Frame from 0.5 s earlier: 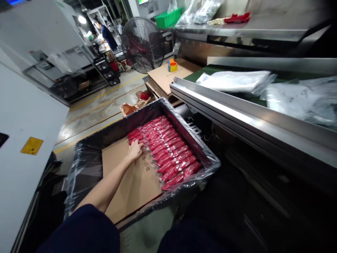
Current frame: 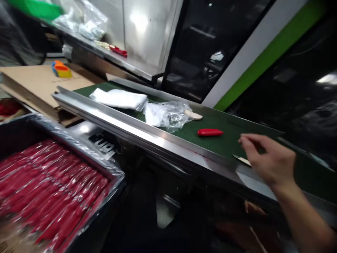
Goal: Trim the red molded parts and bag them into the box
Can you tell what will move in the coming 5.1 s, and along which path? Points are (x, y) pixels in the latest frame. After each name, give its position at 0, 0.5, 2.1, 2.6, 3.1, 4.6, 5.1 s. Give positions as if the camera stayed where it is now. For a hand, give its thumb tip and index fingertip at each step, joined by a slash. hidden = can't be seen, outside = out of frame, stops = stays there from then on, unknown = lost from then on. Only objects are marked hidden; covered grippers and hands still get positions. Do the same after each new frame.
red molded plastic part: (210, 132) (218, 130) (172, 218) (169, 224) (166, 229) (163, 222) (158, 203)
small clear plastic bag: hidden hidden hidden hidden (181, 119) (183, 218) (186, 216)
right hand: (243, 141)/(239, 138) (238, 132)/(237, 132) (185, 208)/(182, 218) (178, 120)/(180, 117) (181, 119)/(183, 119) (186, 230)/(188, 236) (194, 237)/(193, 220)

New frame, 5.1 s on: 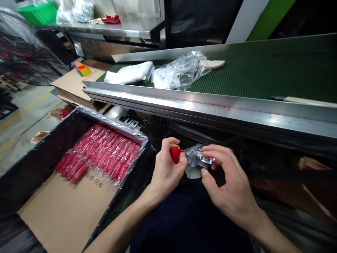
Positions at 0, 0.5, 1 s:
red molded plastic part: (175, 153) (213, 159) (192, 166)
small clear plastic bag: (197, 156) (182, 157) (184, 143)
left hand: (183, 158)/(181, 145) (174, 152)/(173, 150) (177, 150)/(177, 155)
right hand: (204, 169)/(201, 157) (232, 185)/(230, 177) (215, 193)/(200, 184)

